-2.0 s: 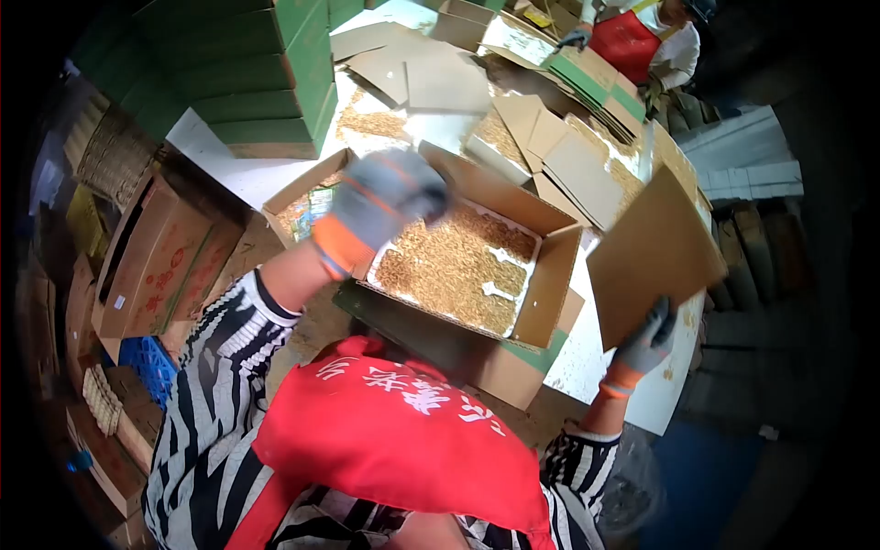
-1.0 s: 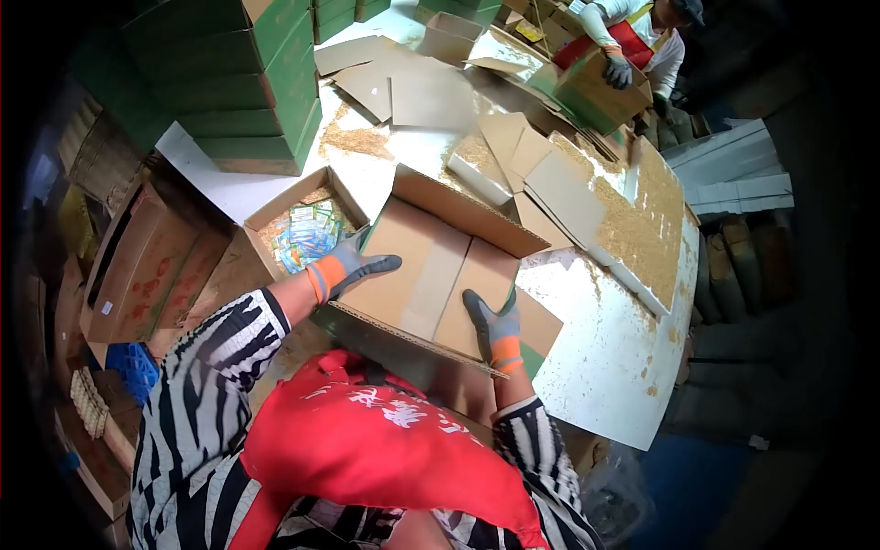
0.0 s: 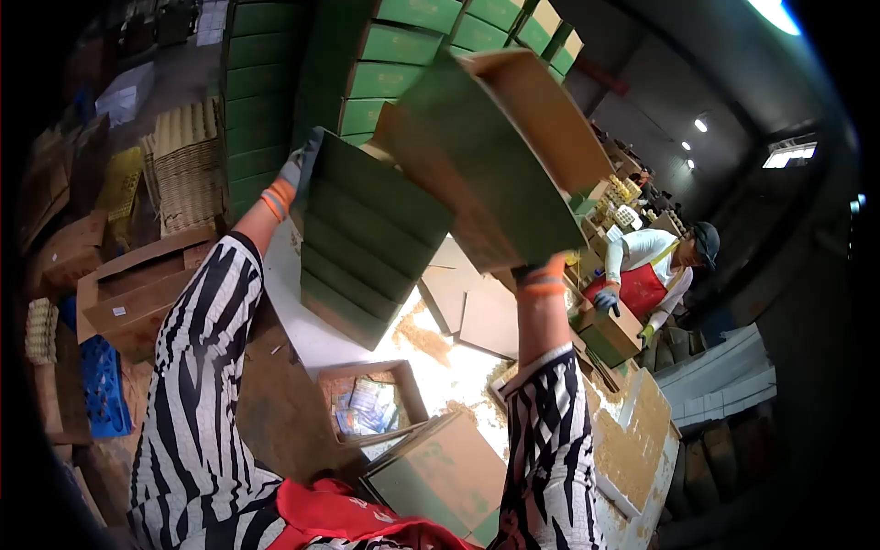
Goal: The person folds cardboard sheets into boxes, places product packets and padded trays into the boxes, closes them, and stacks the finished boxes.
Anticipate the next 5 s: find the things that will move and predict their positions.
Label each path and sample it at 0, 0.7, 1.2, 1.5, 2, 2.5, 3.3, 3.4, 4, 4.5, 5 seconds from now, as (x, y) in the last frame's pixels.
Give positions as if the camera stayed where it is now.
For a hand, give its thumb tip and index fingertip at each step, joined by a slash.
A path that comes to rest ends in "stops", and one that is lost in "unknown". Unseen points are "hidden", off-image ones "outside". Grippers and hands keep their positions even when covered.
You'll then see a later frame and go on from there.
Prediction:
green and brown cardboard box: (488, 162) (415, 144) stops
green and brown cardboard box: (440, 478) (440, 478) (515, 497) (532, 501) (534, 501) (504, 499) (507, 481) (470, 487) (452, 488) (449, 479) (453, 474)
white foam tray with husks: (604, 448) (604, 448) (604, 448) (604, 448) (604, 448) (604, 448) (604, 448) (604, 448) (603, 444) (558, 537) outside
left hand: (313, 138)/(321, 138) (411, 371)/(407, 338) (482, 439)/(473, 401) (508, 475)/(518, 463) (537, 465)/(532, 454) (512, 486)/(511, 472) (461, 391)/(490, 418) (440, 412)/(475, 418) (470, 441)/(464, 419) (454, 434)/(453, 419) (445, 428)/(440, 407)
right hand: (534, 204)/(523, 191) (526, 446)/(544, 430) (587, 535)/(591, 530) (615, 537)/(654, 528) outside/(552, 549) (511, 539)/(533, 515) outside/(553, 547) outside (578, 466)/(595, 458) outside outside

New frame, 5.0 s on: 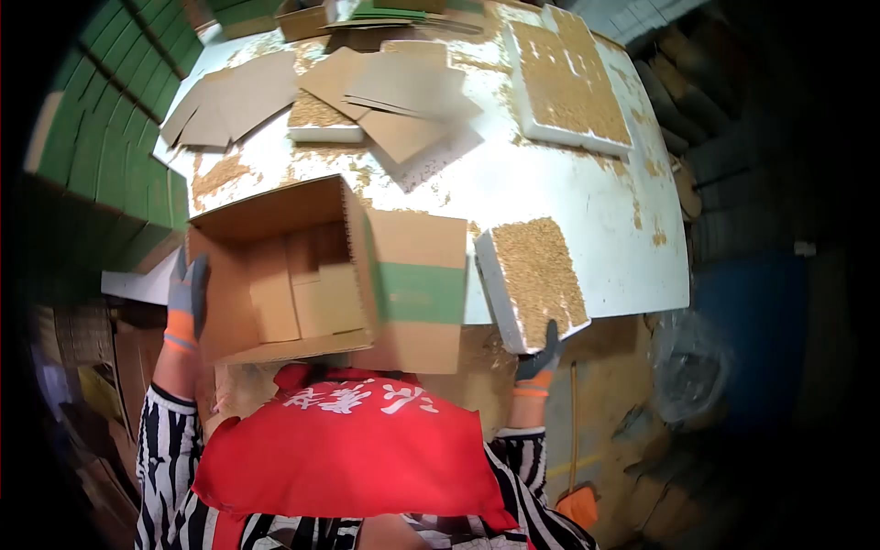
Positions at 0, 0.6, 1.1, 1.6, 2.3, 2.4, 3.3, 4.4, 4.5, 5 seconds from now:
green and brown cardboard box: (286, 275) (282, 271) (307, 283) (307, 283) (307, 283) (307, 283) (297, 268) (310, 267) (272, 236) hidden
white foam tray with husks: (533, 282) (349, 235) (290, 289) (282, 285) (282, 285) (282, 285) (309, 337) hidden hidden hidden
brown cardboard liner sheet: (406, 85) (406, 85) (406, 85) (406, 85) (377, 75) (363, 89) (265, 273) hidden hidden hidden
small printed packet: hidden hidden hidden hidden (148, 255) (124, 268) hidden hidden hidden hidden
left hand: (200, 259)/(196, 241) (199, 247)/(206, 227) (182, 263)/(181, 251) (211, 281)/(195, 285) (140, 274)/(145, 265) (128, 281)/(126, 261) (190, 289)/(214, 269) (229, 288)/(198, 243) (134, 252)/(161, 215) unknown
right hand: (554, 324)/(556, 310) (473, 272)/(451, 233) (336, 297)/(372, 267) (371, 101)/(381, 80) (415, 87)/(404, 79) (393, 82)/(380, 66) (373, 219)/(361, 190) (361, 253)/(368, 220) (326, 213)/(316, 191) unknown

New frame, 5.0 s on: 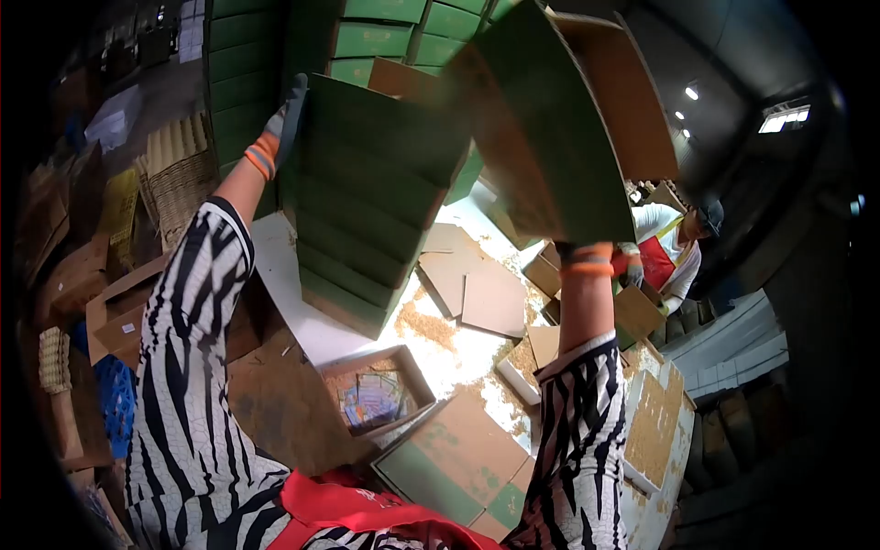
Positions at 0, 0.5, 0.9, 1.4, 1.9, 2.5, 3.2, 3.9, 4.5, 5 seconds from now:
green and brown cardboard box: (557, 131) (389, 116) (427, 91) (427, 91) (427, 91) (427, 91) (427, 91) (427, 91) (427, 91) hidden
green and brown cardboard box: (461, 461) (461, 461) (473, 476) (566, 466) (563, 473) (550, 489) (509, 499) (486, 482) (486, 474) (452, 467)
white foam tray with husks: hidden hidden hidden (634, 403) (634, 403) (634, 403) (634, 403) (634, 403) (585, 399) outside
left hand: (294, 82)/(312, 79) (294, 106)/(288, 98) (436, 412)/(419, 376) (518, 421)/(530, 385) (517, 433)/(512, 434) (525, 456)/(510, 439) (508, 448)/(495, 406) (490, 422)/(493, 398) (498, 417)/(495, 402) (437, 406)/(447, 398)
right hand: (596, 167)/(569, 153) (480, 136)/(469, 138) (560, 477)/(574, 479) (607, 511)/(612, 502) (615, 491)/(665, 475) outside (561, 525)/(561, 510) (584, 504)/(571, 498) (592, 424)/(583, 429) outside

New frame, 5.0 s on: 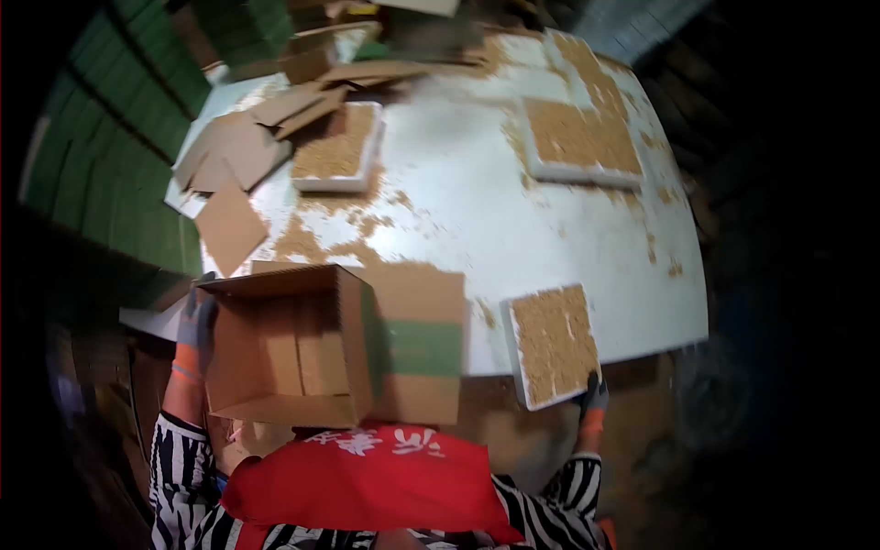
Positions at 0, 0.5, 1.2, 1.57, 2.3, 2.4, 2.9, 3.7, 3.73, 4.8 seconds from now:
green and brown cardboard box: (289, 346) (298, 329) (318, 371) (333, 347) (333, 347) (333, 347) (333, 347) (333, 347) (333, 347) (324, 346)
white foam tray with husks: (553, 344) (551, 347) (256, 351) (304, 357) (304, 357) (304, 357) (304, 357) (304, 357) (304, 357) hidden
brown cardboard liner sheet: (231, 227) (231, 227) (231, 227) (231, 227) (231, 227) (231, 227) (228, 235) (251, 190) (242, 202) hidden
small printed packet: hidden hidden hidden hidden hidden hidden (221, 329) (191, 365) (213, 363) hidden
left hand: (209, 312)/(212, 296) (218, 301)/(220, 283) (200, 297)/(209, 279) (222, 333)/(207, 331) (228, 332)/(204, 331) (232, 330)/(205, 327) (226, 328)/(213, 327) (182, 362)/(180, 343) (202, 367)/(196, 342) (257, 374)/(231, 321)
right hand: (595, 373)/(588, 373) (575, 400)/(569, 377) (275, 384)/(289, 331) (253, 356)/(279, 345) (237, 223)/(242, 208) (238, 214)/(247, 195) (230, 249)/(243, 212) (300, 263)/(283, 241) (292, 282)/(271, 258) (351, 345)/(364, 316)

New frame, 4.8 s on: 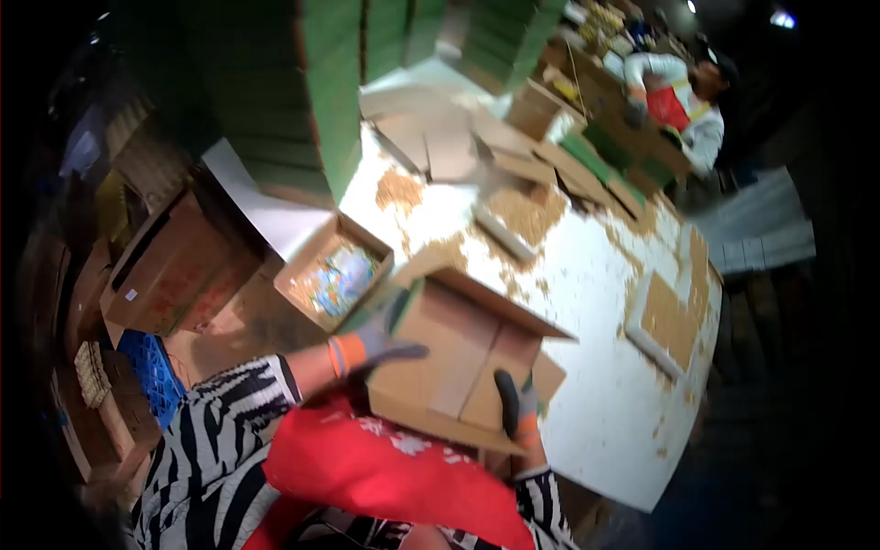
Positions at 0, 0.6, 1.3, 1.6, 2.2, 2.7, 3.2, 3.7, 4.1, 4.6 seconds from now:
green and brown cardboard box: (461, 360) outside outside hidden hidden hidden hidden hidden hidden hidden
green and brown cardboard box: (539, 378) (539, 378) (539, 378) (539, 378) (498, 353) (490, 371) (457, 358) (468, 348) (478, 352) (427, 347)
left hand: (426, 355)/(409, 290) outside outside (351, 245)/(345, 192) (453, 276)/(441, 214) (432, 323)/(442, 319) (461, 360)/(440, 323) (454, 343)/(447, 265) (446, 331)/(435, 279) (393, 279)/(390, 249)
right hand: (499, 376)/(512, 361) (595, 0)/outside outside (560, 290)/(575, 278) (596, 393)/(595, 382) (501, 397)/(551, 347) (493, 488)/(497, 464) (523, 342)/(575, 302) (571, 366)/(551, 358) (550, 333)/(535, 321)

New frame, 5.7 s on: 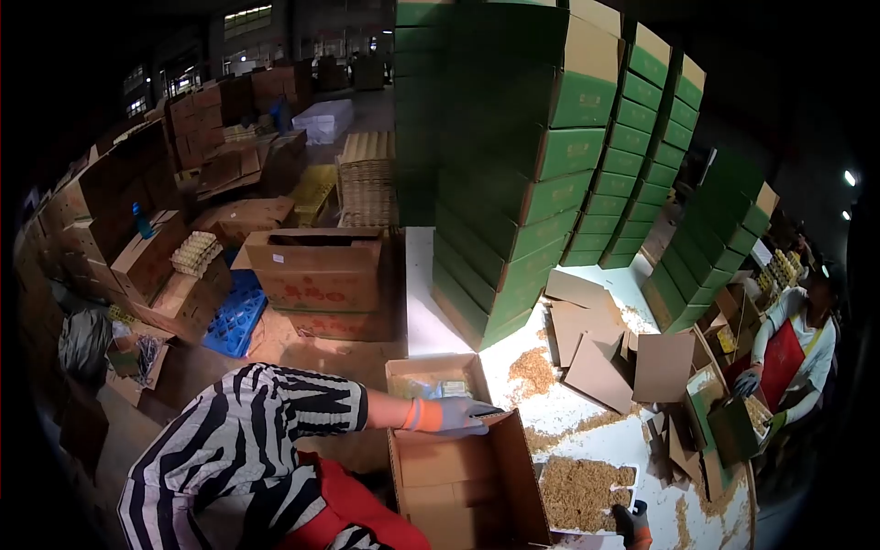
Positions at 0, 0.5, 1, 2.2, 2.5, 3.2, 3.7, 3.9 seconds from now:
white foam tray with husks: (587, 498) outside (483, 542) (465, 493) stops
pile of cardboard liner sheets: (594, 344) (594, 344) (594, 344) (594, 344) (592, 335) (583, 434) stops
small printed packet: hidden hidden hidden hidden hidden hidden (472, 377) (474, 485)
left hand: (485, 431)/(500, 410) (486, 435)/(503, 415) (499, 426)/(505, 423) (452, 387)/(451, 384) (444, 393)/(444, 386) (441, 374)/(439, 383) (457, 375)/(463, 374) (458, 465)/(482, 465)
right hand: (616, 512)/(633, 501) outside outside (579, 377)/(599, 358) (556, 370)/(581, 348) (583, 507)/(621, 515) (562, 509)/(602, 514) (561, 503)/(585, 508)

